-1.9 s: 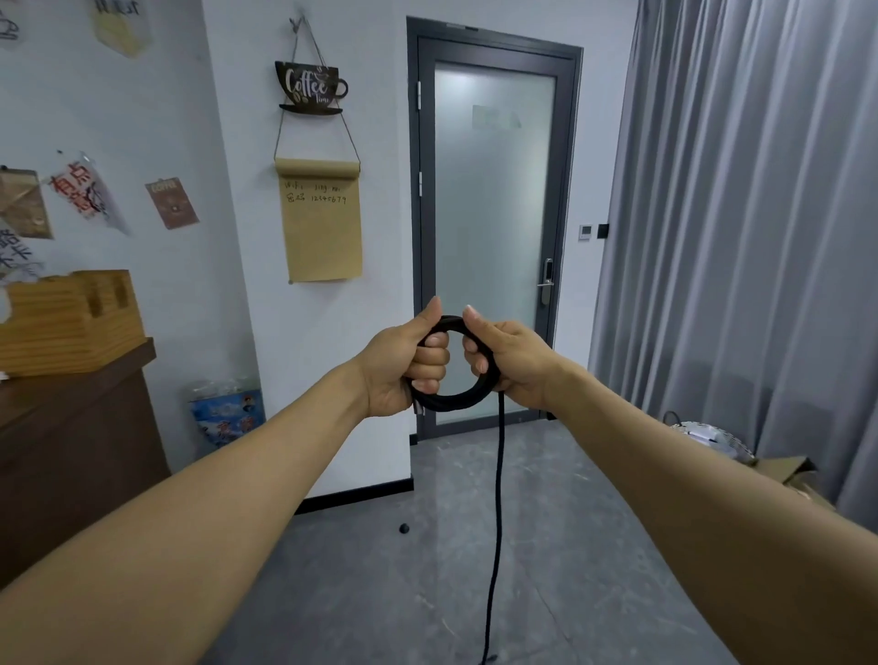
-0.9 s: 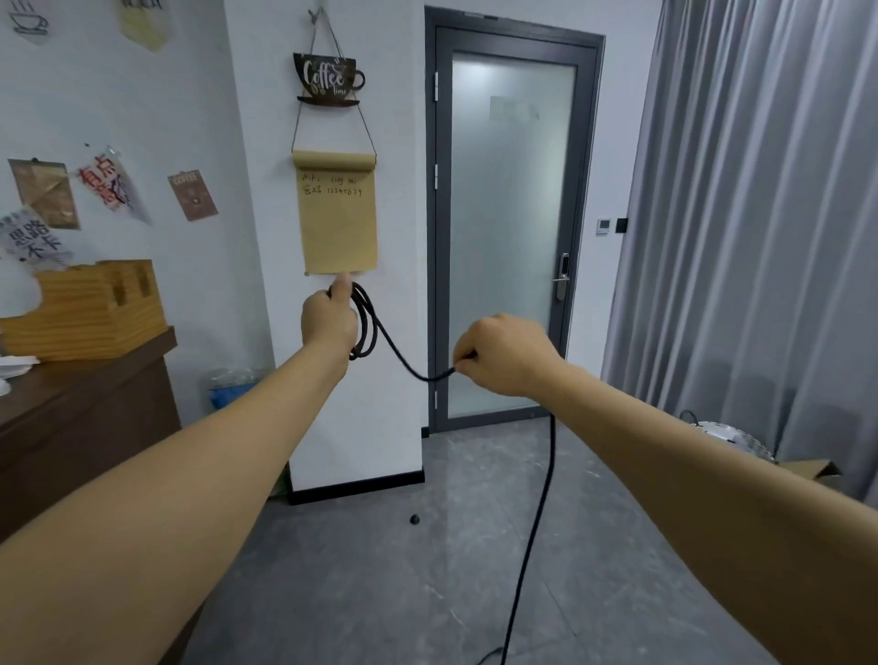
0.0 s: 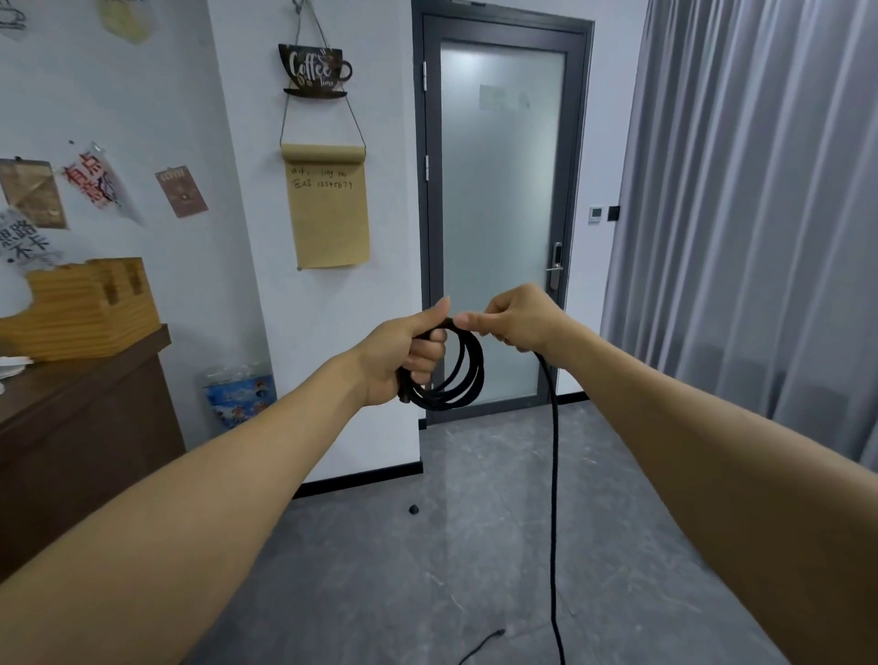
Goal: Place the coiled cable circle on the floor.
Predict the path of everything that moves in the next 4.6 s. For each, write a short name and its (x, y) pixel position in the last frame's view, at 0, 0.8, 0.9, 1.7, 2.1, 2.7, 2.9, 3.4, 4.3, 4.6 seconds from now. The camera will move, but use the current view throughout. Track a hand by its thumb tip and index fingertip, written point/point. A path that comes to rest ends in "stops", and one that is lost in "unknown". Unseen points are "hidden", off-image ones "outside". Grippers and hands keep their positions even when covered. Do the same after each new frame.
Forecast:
black cable: (447, 366) (373, 322) (379, 327) (444, 363) (408, 366) (352, 339) (372, 337) (434, 368) (460, 362) (414, 357)
left hand: (450, 302)/(430, 337) (383, 276)/(372, 309) (385, 280)/(380, 309) (431, 295)/(432, 333) (410, 324)/(387, 333) (354, 291)/(336, 316) (375, 290)/(370, 317) (432, 311)/(442, 344) (462, 315)/(438, 331) (406, 313)/(384, 327)
right hand: (446, 316)/(483, 330) (451, 345)/(441, 352) (428, 349)/(425, 354) (431, 307)/(451, 312) (473, 321)/(484, 339) (497, 344)/(492, 354) (445, 361)/(448, 370) (427, 329)/(438, 338) (498, 328)/(509, 345) (540, 350)/(545, 360)

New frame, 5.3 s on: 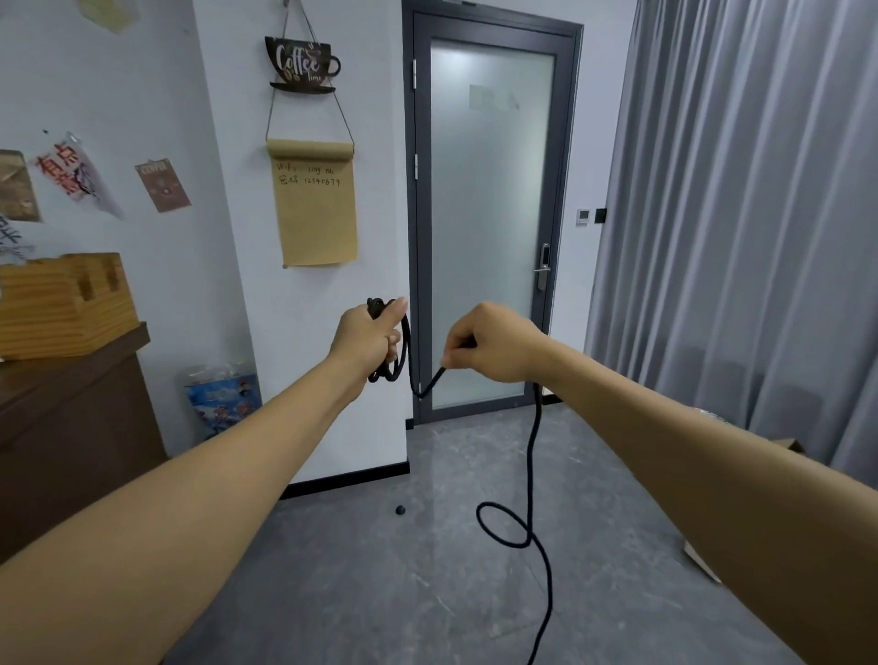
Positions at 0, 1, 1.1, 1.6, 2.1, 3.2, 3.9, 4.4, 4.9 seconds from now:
black cable: (391, 343) (414, 378) (396, 374) (350, 344) (423, 335) (437, 363) (437, 369) (448, 373) (475, 375)
left hand: (403, 297)/(389, 323) (429, 338)/(409, 351) (410, 332)/(393, 339) (349, 304)/(339, 317) (436, 292)/(420, 321) (461, 322)/(425, 337) (457, 319)/(424, 338) (465, 313)/(434, 344) (488, 309)/(479, 351)
right hand: (440, 355)/(447, 364) (497, 328)/(511, 353) (503, 339)/(516, 363) (519, 339)/(518, 347) (449, 363)/(448, 366) (489, 380)/(486, 367) (498, 338)/(486, 329) (525, 316)/(512, 308) (488, 341)/(478, 348)

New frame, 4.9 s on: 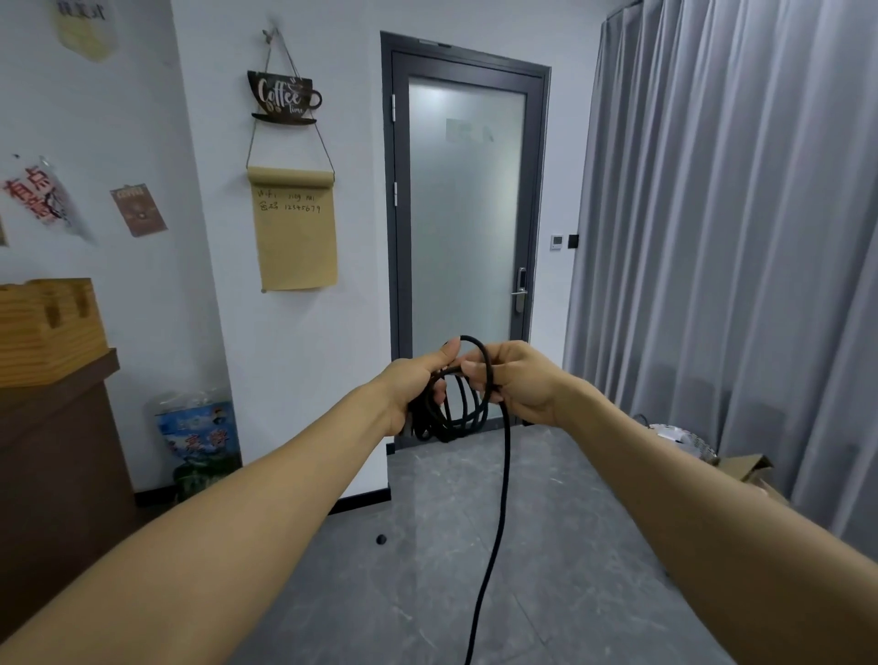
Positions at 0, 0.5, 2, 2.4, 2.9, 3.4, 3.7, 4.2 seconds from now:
black cable: (451, 399) (445, 399) (438, 388) (419, 393) (334, 372) (381, 365) (429, 388) (452, 404)
left hand: (463, 335)/(455, 376) (466, 350)/(438, 377) (430, 337)/(426, 365) (418, 346)/(405, 371) (318, 335)/(314, 358) (380, 324)/(368, 353) (430, 335)/(422, 367) (459, 366)/(450, 377)
right hand: (464, 365)/(454, 373) (457, 348)/(455, 380) (446, 359)/(446, 374) (438, 399)/(444, 428) (515, 397)/(513, 403) (410, 357)/(416, 368) (439, 314)/(440, 337) (447, 338)/(453, 350)

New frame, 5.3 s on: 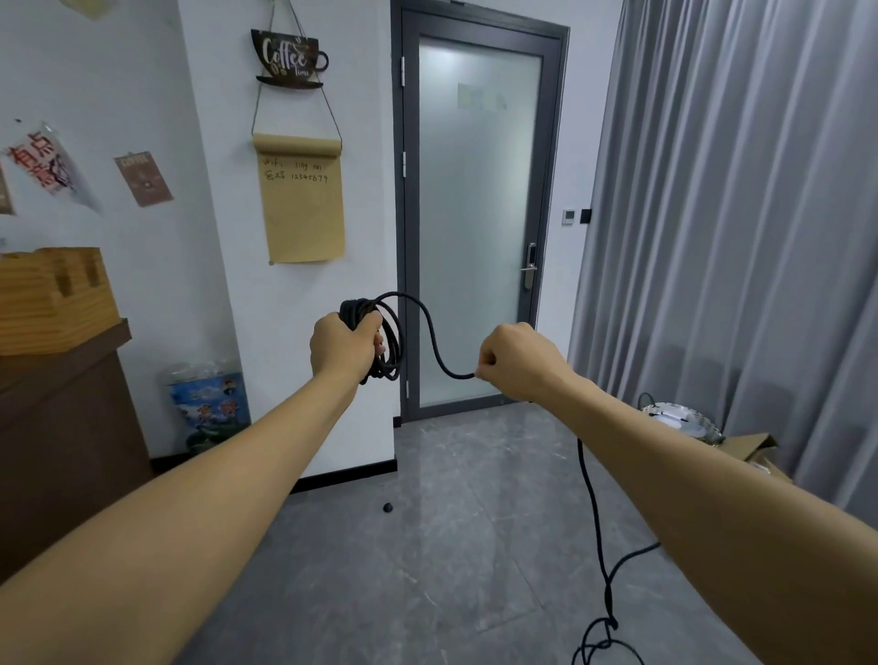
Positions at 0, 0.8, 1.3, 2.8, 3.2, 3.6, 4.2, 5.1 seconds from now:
black cable: (379, 340) (460, 374) (448, 359) (383, 332) (334, 322) (377, 337) (458, 381) (371, 361)
left hand: (372, 319)/(374, 334) (461, 322)/(459, 348) (448, 339)/(445, 333) (370, 283)/(359, 309) (320, 276)/(316, 309) (386, 295)/(360, 326) (463, 350)/(454, 358) (362, 335)/(357, 345)
right hand: (489, 362)/(490, 376) (440, 345)/(470, 336) (462, 354)/(470, 344) (513, 345)/(514, 374) (502, 345)/(494, 351) (401, 339)/(394, 339) (443, 323)/(453, 335) (505, 400)/(506, 399)

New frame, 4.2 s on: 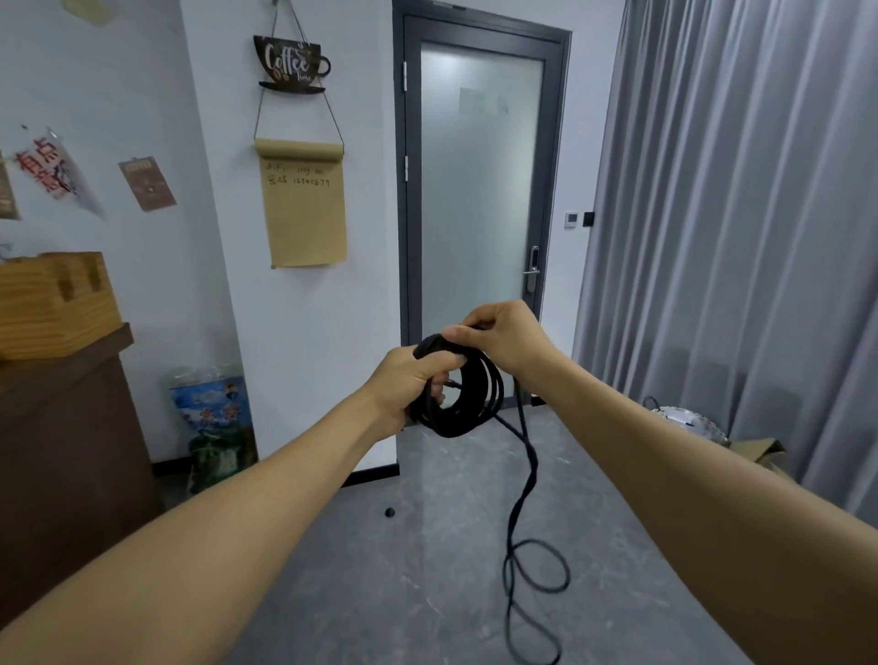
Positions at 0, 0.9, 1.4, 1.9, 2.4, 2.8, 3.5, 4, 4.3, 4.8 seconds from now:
black cable: (457, 387) (369, 366) (387, 367) (403, 360) (430, 342) (431, 354) (429, 349) (440, 329) (419, 341) (392, 346)
left hand: (462, 355)/(453, 363) (360, 340)/(355, 350) (376, 343)/(372, 357) (396, 339)/(385, 349) (426, 320)/(416, 330) (425, 331)/(417, 343) (420, 326)/(417, 338) (434, 307)/(426, 318) (413, 318)/(409, 331) (381, 322)/(383, 336)
right hand: (441, 328)/(453, 340) (506, 406)/(506, 405) (513, 416)/(516, 418) (534, 321)/(531, 325) (516, 386)/(500, 377) (472, 427)/(499, 416) (567, 346)/(553, 356) (538, 434)/(522, 430) (500, 408)/(528, 424) (578, 366)/(573, 378)

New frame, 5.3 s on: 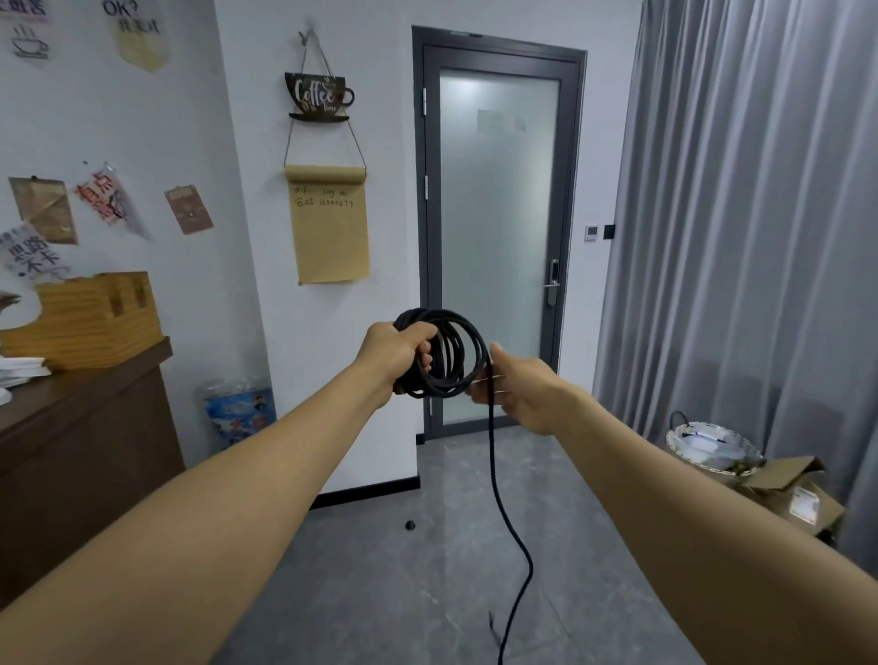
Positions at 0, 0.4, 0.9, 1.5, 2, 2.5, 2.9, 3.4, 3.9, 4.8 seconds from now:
black cable: (440, 352) (356, 352) (357, 350) (432, 374) (435, 391) (348, 373) (336, 355) (402, 377) (420, 395) (309, 379)
left hand: (434, 333)/(426, 344) (342, 331)/(337, 338) (341, 328)/(337, 342) (422, 314)/(422, 358) (435, 365)/(427, 369) (342, 342)/(338, 347) (326, 324)/(326, 349) (391, 327)/(393, 365) (423, 349)/(419, 373) (306, 349)/(302, 369)
right hand: (488, 350)/(472, 380) (521, 373)/(518, 400) (403, 360)/(404, 371) (428, 321)/(426, 341) (422, 338)/(442, 355) (492, 364)/(501, 379) (442, 360)/(444, 368) (386, 342)/(390, 352) (404, 352)/(412, 360) (498, 376)/(494, 382)

